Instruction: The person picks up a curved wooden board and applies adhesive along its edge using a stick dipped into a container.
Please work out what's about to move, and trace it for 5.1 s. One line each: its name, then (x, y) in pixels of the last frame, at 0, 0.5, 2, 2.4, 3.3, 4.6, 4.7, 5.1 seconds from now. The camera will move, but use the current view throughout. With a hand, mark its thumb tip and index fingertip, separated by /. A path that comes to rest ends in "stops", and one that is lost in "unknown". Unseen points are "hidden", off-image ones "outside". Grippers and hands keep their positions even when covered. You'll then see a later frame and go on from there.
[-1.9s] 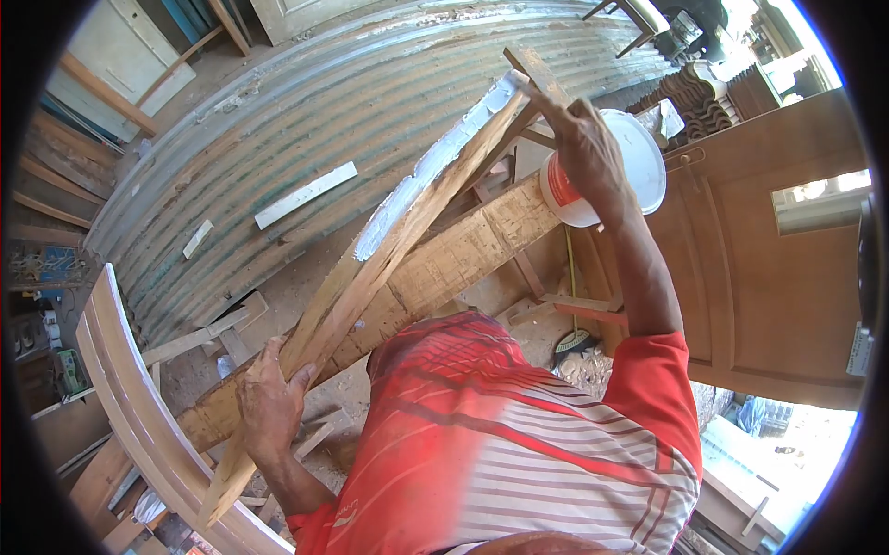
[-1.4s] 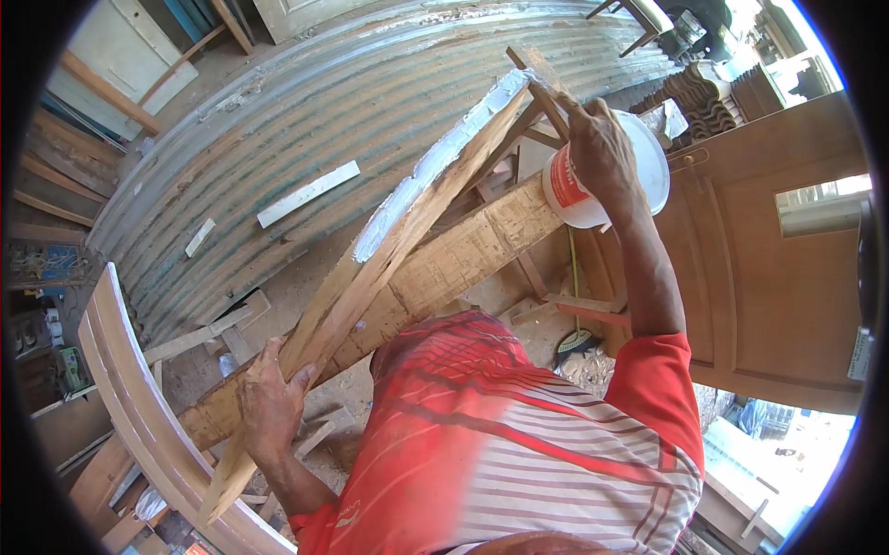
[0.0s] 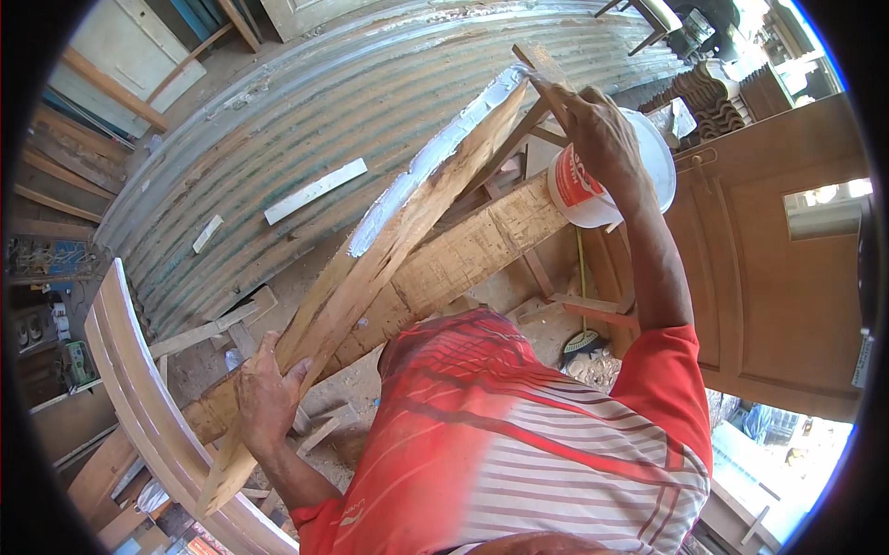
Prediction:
curved wooden board: (360, 269) (363, 269) (363, 270) (363, 269) (346, 272) (384, 307) (377, 314) (328, 331)
thin wooden glue stick: (550, 89) (546, 91) (547, 84) (517, 144) (498, 102) (515, 180) (488, 210) (438, 225)
left hand: (303, 363)/(273, 335) (302, 363)/(273, 336) (308, 365)/(275, 339) (310, 365)/(275, 339) (304, 354)/(263, 318) (340, 404)/(324, 378) (343, 401)/(322, 376) (336, 354)/(306, 326)
right hand: (573, 106)/(556, 83) (572, 115)/(557, 93) (574, 99)/(560, 84) (547, 156)/(525, 134) (498, 123)/(500, 117) (535, 170)/(558, 168) (512, 200)/(533, 194) (465, 255)/(455, 229)

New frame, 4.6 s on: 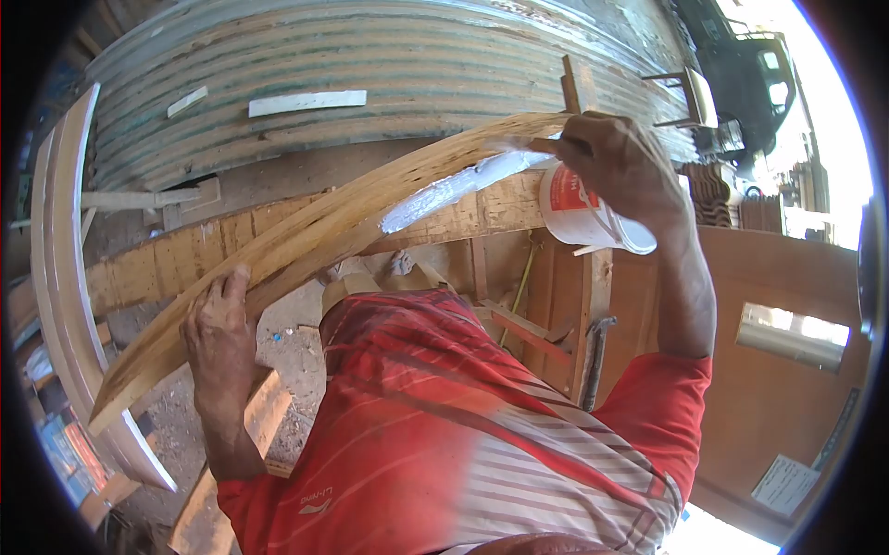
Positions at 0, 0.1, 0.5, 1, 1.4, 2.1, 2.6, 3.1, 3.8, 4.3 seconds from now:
curved wooden board: (333, 219) (323, 225) (264, 217) (235, 230) (222, 235) (255, 224) (290, 203) stops
thin wooden glue stick: (536, 144) (500, 155) (447, 141) (399, 177) (404, 164) (405, 165) (432, 157) (470, 160) (547, 132) (587, 99)
left hand: (241, 311)/(237, 272) (246, 309)/(235, 269) (261, 246)/(243, 202) (278, 225)/(258, 190) (260, 243)/(240, 200) (221, 263)/(198, 228) stops
right hand: (563, 142)/(583, 154) (532, 155)/(552, 163) (459, 186)/(462, 154) (430, 226)/(402, 177) (451, 217)/(406, 158) (449, 213)/(419, 154) (479, 187)/(441, 139) (504, 191)/(499, 147) (547, 164)/(540, 129) (596, 125)/(592, 107)

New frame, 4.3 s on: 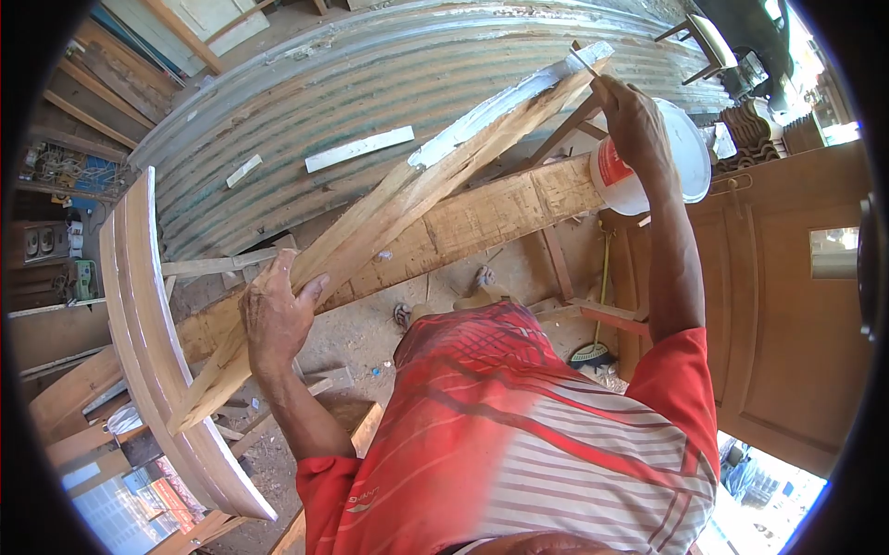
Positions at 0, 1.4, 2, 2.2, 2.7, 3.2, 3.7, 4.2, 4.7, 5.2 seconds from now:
curved wooden board: (375, 219) (386, 201) (401, 185) (404, 182) (398, 196) (347, 238) (320, 263) (318, 266) (300, 285) (292, 292)
thin wooden glue stick: (593, 74) (586, 66) (608, 43) (593, 50) (577, 65) (456, 157) (541, 98) (427, 181) (386, 217) (405, 208)
left hand: (322, 280)/(294, 257) (315, 273)/(283, 245) (306, 266)/(276, 245) (314, 266)/(275, 243) (316, 271)/(283, 251) (314, 278)/(288, 248) (273, 319)/(246, 292) (242, 358)/(213, 342) stops
right hand: (608, 94)/(600, 79) (614, 87)/(596, 65) (621, 57)/(604, 37) (619, 62)/(601, 42) (595, 83)/(580, 63) (499, 179)/(473, 145) (559, 122)/(543, 96) (459, 219)/(431, 181) (414, 258)/(383, 223) (430, 249)/(406, 220)

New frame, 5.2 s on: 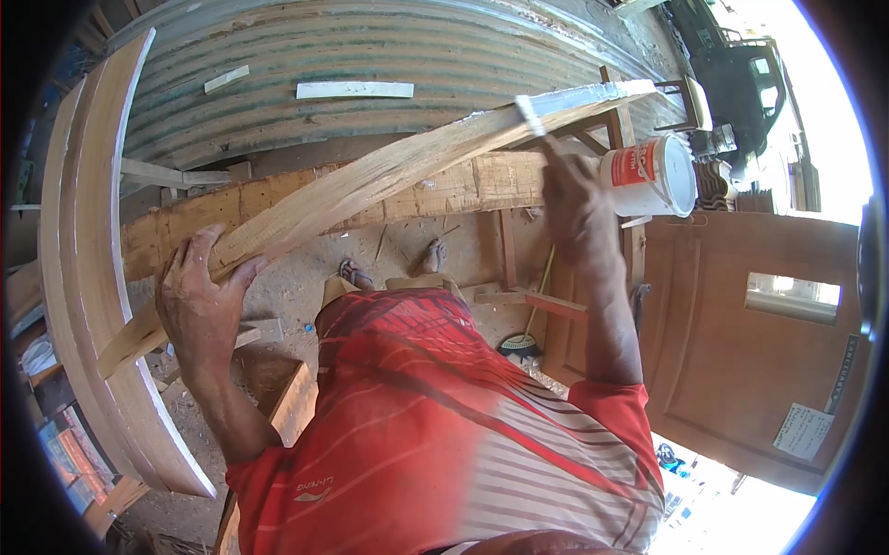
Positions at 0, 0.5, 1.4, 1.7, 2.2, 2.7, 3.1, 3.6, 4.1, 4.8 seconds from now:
curved wooden board: (361, 183) (371, 179) (419, 162) (405, 167) (400, 168) (436, 144) (466, 122) (435, 133) (424, 150) (355, 198)
thin wooden glue stick: (543, 136) (527, 161) (541, 121) (576, 159) (486, 160) (602, 116) (679, 174) (662, 178) (701, 190) (485, 151)
left hand: (249, 265)/(215, 230) (253, 261)/(217, 229) (324, 238)/(282, 211) (319, 238)/(280, 209) (324, 235)/(281, 210) (317, 234)/(277, 202) (310, 239)/(275, 199) (296, 245)/(251, 219) (303, 243)/(257, 214) (261, 293)/(226, 258)
right hand: (550, 178)/(541, 146) (547, 203)/(535, 158) (552, 136)/(541, 146) (575, 183)/(570, 174) (523, 189)/(507, 151) (621, 162)/(620, 121) (690, 182)/(687, 181) (672, 183)/(665, 182) (707, 195)/(698, 193) (520, 169)/(503, 149)

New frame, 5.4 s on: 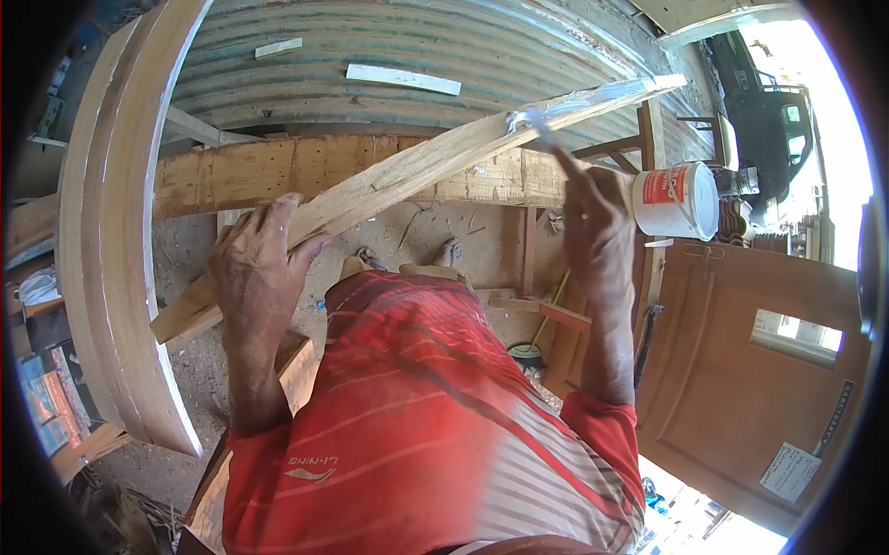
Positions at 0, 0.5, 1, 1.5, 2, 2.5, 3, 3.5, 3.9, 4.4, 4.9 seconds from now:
curved wooden board: (403, 175) (422, 165) (442, 153) (452, 150) (454, 151) (456, 151) (459, 150) (458, 152) (446, 157) (424, 161) (396, 167)
thin wooden glue stick: (556, 147) (546, 144) (562, 130) (581, 125) (604, 122) (595, 124) (601, 127) (633, 105) (603, 103) (556, 122) (493, 155)
right hand: (575, 199)/(556, 149) (570, 188)/(553, 135) (579, 177)/(570, 129) (603, 169)/(592, 118) (619, 152)/(611, 119) (618, 157)/(611, 126) (626, 151)/(619, 125) (642, 133)/(637, 114) (617, 138)/(610, 113) (586, 147)/(575, 119) (523, 196)/(505, 155)

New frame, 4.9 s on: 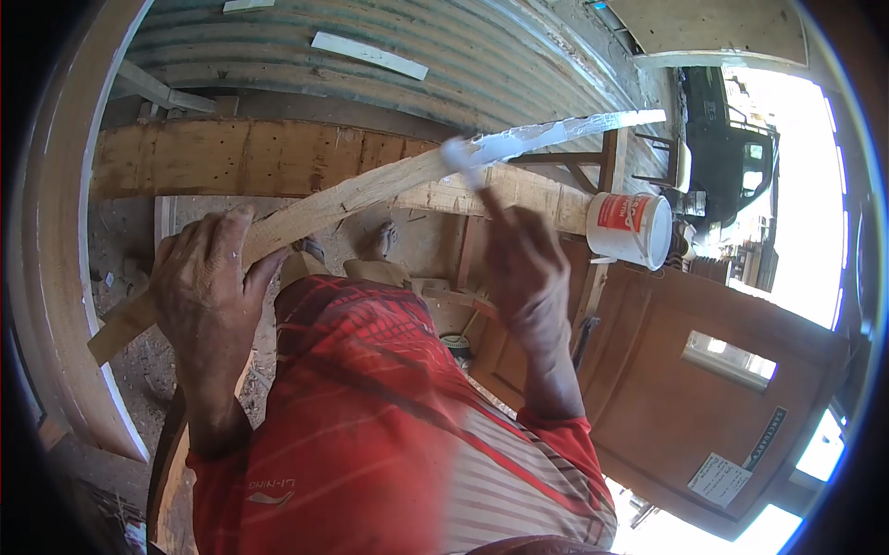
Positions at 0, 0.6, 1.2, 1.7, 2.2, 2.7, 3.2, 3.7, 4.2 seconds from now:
curved wooden board: (372, 186) (380, 190) (417, 176) (438, 163) (423, 162) (369, 179) (386, 183) (406, 133) (411, 113)
thin wooden glue stick: (481, 186) (442, 207) (549, 165) (587, 157) (610, 142) (563, 169) (443, 279) (680, 233) (662, 130)
left hand: (271, 254)/(246, 208) (276, 260)/(250, 195) (280, 258)/(248, 195) (283, 249)/(243, 191) (264, 261)/(232, 200) (176, 330)/(135, 303) (167, 361)/(134, 340) (156, 366)/(113, 345) (165, 374)/(123, 352)
right hand: (503, 233)/(495, 191) (475, 259)/(459, 215) (565, 204)/(564, 171) (604, 189)/(604, 160) (616, 174)/(618, 149) (574, 208)/(576, 179) (476, 329)/(481, 296) (692, 245)/(690, 239) (665, 151)/(664, 135)

